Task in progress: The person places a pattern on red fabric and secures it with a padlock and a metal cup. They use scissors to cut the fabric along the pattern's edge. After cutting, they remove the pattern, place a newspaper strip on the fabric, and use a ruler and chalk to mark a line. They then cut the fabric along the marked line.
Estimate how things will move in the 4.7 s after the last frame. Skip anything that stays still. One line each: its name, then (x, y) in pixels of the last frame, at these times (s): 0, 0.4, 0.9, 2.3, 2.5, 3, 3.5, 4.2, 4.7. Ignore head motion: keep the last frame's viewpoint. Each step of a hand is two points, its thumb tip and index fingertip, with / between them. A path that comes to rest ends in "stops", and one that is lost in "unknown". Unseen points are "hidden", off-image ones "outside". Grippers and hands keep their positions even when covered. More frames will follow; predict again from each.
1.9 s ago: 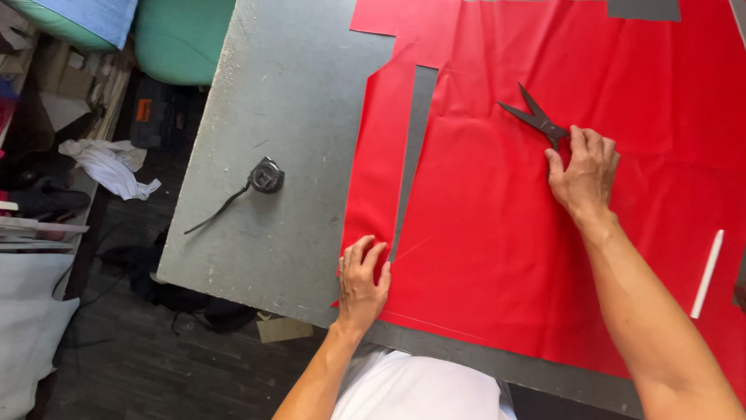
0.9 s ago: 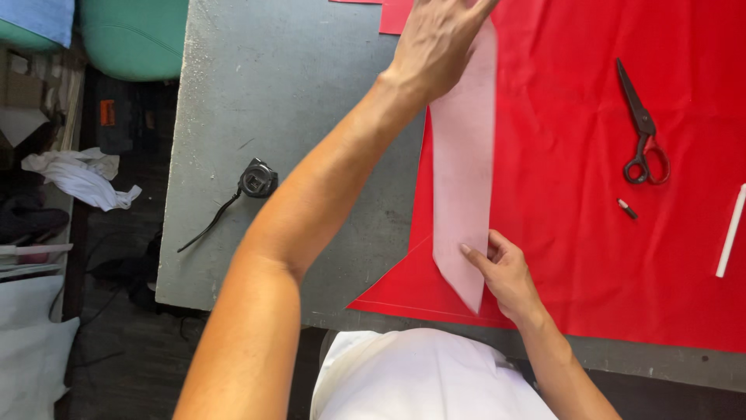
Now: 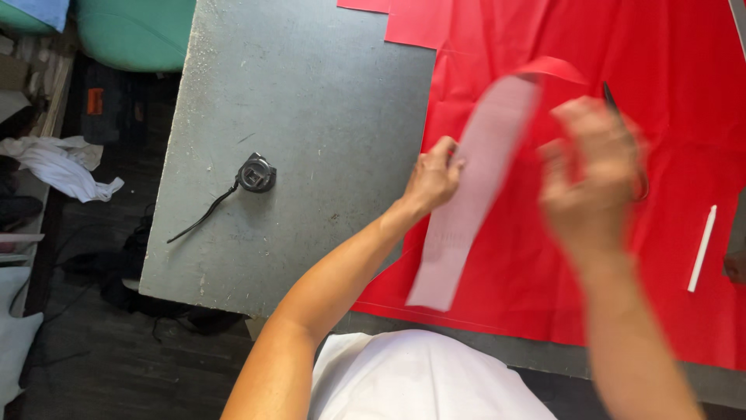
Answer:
pointed pattern strip, pale pink with red reverse: (484, 169) (461, 175) (458, 184) (455, 180) (455, 181) (456, 178) (457, 177) (458, 186) (458, 186)
left hand: (466, 165)/(458, 154) (447, 156)/(440, 119) (444, 163)/(446, 124) stops
right hand: (553, 159)/(558, 128) (437, 253)/(443, 218) (454, 277)/(466, 234) (452, 281)/(463, 237) (451, 282)/(464, 238) (450, 282)/(464, 237) (450, 281)/(464, 235) (450, 292)/(465, 238) (451, 293)/(465, 238)

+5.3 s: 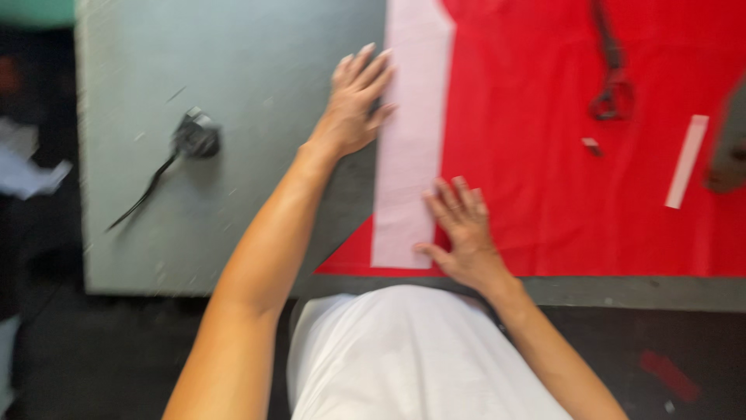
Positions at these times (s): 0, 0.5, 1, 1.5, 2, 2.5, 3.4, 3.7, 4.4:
long-shackle padlock: (729, 169) outside (641, 179) (389, 220) (403, 212) stops
small metal socket cup: hidden outside hidden hidden hidden outside (418, 37) outside outside
left hand: (390, 108)/(390, 67) (398, 113)/(399, 72) (395, 116)/(392, 75) (388, 110)/(384, 69) (391, 107)/(388, 64) (396, 107)/(394, 64) (394, 111)/(389, 69) (393, 114)/(389, 71) (400, 98)/(400, 54)
right hand: (417, 248)/(427, 192) (714, 184)/(745, 169) (615, 197)/(641, 176) (396, 249)/(385, 219) (574, 173)/(593, 152) (738, 149)/(743, 148) (425, 50)/(429, 37) (405, 10)/outside (611, 143)/(620, 127)

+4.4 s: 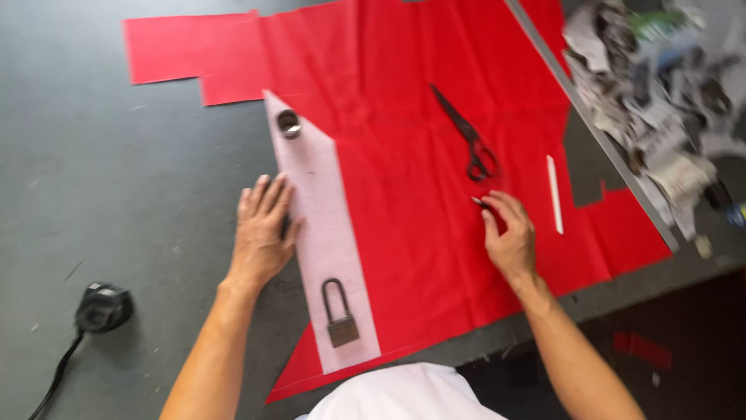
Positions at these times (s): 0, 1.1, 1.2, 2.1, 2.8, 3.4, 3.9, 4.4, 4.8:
black scissors with red and black handles: (469, 134) (469, 134) (469, 134) (469, 134) (434, 146) (449, 293) outside outside outside
left hand: (300, 219)/(288, 183) (364, 208)/(350, 185) (385, 187)/(374, 163) (383, 260)/(375, 237) outside outside outside/(274, 418) outside/(285, 417) outside/(287, 417)
right hand: (486, 209)/(487, 196) (745, 157)/(745, 151) (729, 138)/(731, 132) (640, 153)/(651, 137) (449, 198)/(449, 183) (442, 374)/(429, 334) outside outside outside

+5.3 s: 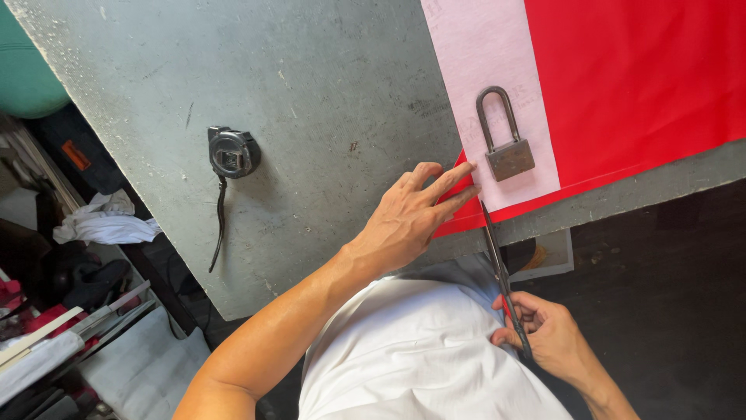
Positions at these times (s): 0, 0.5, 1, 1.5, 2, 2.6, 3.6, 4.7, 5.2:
black scissors with red and black handles: (502, 276) (494, 268) (489, 253) (481, 238) (478, 233) (568, 287) (570, 254) (558, 223) (556, 209)
left hand: (434, 224)/(477, 187) (443, 223)/(474, 162) (440, 227)/(464, 157) (438, 224)/(423, 150) (437, 229)/(425, 152) (509, 208)/(535, 155) (509, 206)/(545, 168) (501, 212)/(521, 128) (521, 196)/(514, 117)
right hand: (494, 334)/(495, 311) (483, 321)/(486, 298) (476, 308)/(480, 288) (469, 292)/(476, 274) (463, 288)/(472, 271) (554, 341)/(557, 314) (552, 314)/(556, 288) (535, 281)/(544, 262) (531, 267)/(543, 251)

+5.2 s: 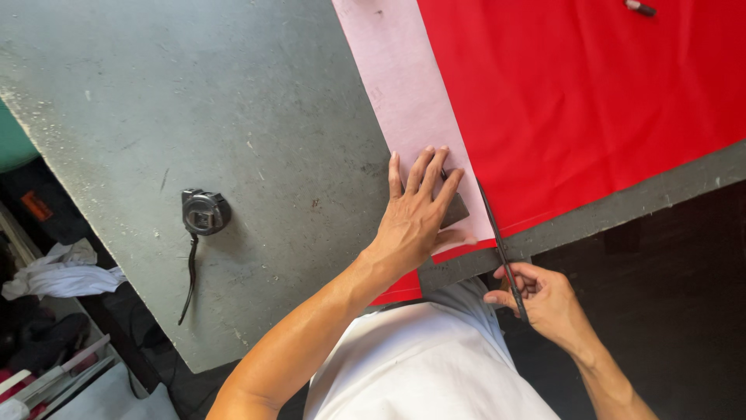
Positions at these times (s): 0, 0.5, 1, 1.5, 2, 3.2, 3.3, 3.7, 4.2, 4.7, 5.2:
black scissors with red and black handles: (501, 247) (498, 237) (494, 224) (490, 203) (486, 186) (465, 125) (466, 123) (456, 97) (447, 68) (437, 44) (460, 29)
left hand: (469, 238)/(456, 171) (443, 122)/(448, 87) (451, 128)/(447, 83) (438, 90)/(430, 51) (440, 78)/(421, 23) (423, 55)/(415, 18) (423, 55)/(413, 10) (418, 61)/(409, 3) (415, 61)/outside (413, 61)/outside (392, 4)/outside
right hand: (487, 299)/(497, 283) (485, 284)/(495, 267) (479, 273)/(490, 258) (473, 253)/(484, 241) (473, 239)/(481, 222) (453, 178)/(462, 170) (452, 176)/(461, 167) (443, 151)/(453, 143) (433, 123)/(446, 115) (423, 97)/(439, 95) (473, 68)/(470, 75)

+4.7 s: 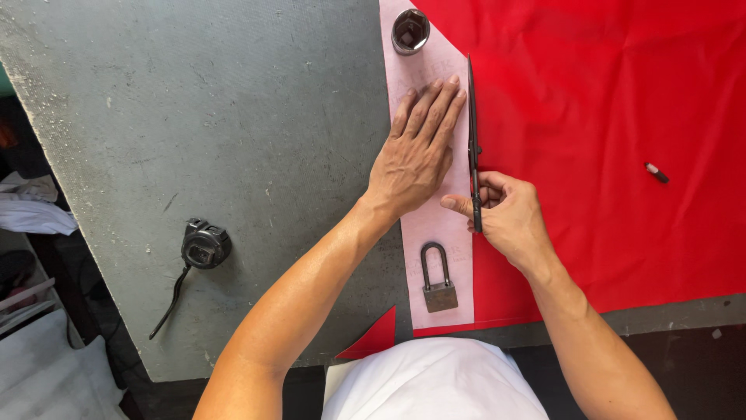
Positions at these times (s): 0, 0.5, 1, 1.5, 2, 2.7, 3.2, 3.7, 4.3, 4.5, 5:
black scissors with red and black handles: (473, 149) (500, 145) (518, 111) (512, 99) (491, 75) (462, 47) (448, 30) (440, 22) (533, 119) (488, 142) (405, 102)
left hand: (443, 148)/(459, 91) (442, 102)/(421, 57) (435, 47)/outside (430, 41)/outside (423, 46)/outside (424, 43)/outside (424, 42)/outside (422, 39)/outside (420, 43)/outside (411, 48)/outside outside
right hand: (446, 201)/(460, 194) (502, 195)/(495, 188) (528, 162)/(538, 147) (518, 156)/(530, 141) (499, 135)/(511, 118) (470, 108)/(485, 94) (457, 95)/(471, 79) (453, 88)/(461, 71) (522, 190)/(527, 166) (481, 211)/(485, 186) (393, 149)/(399, 152)

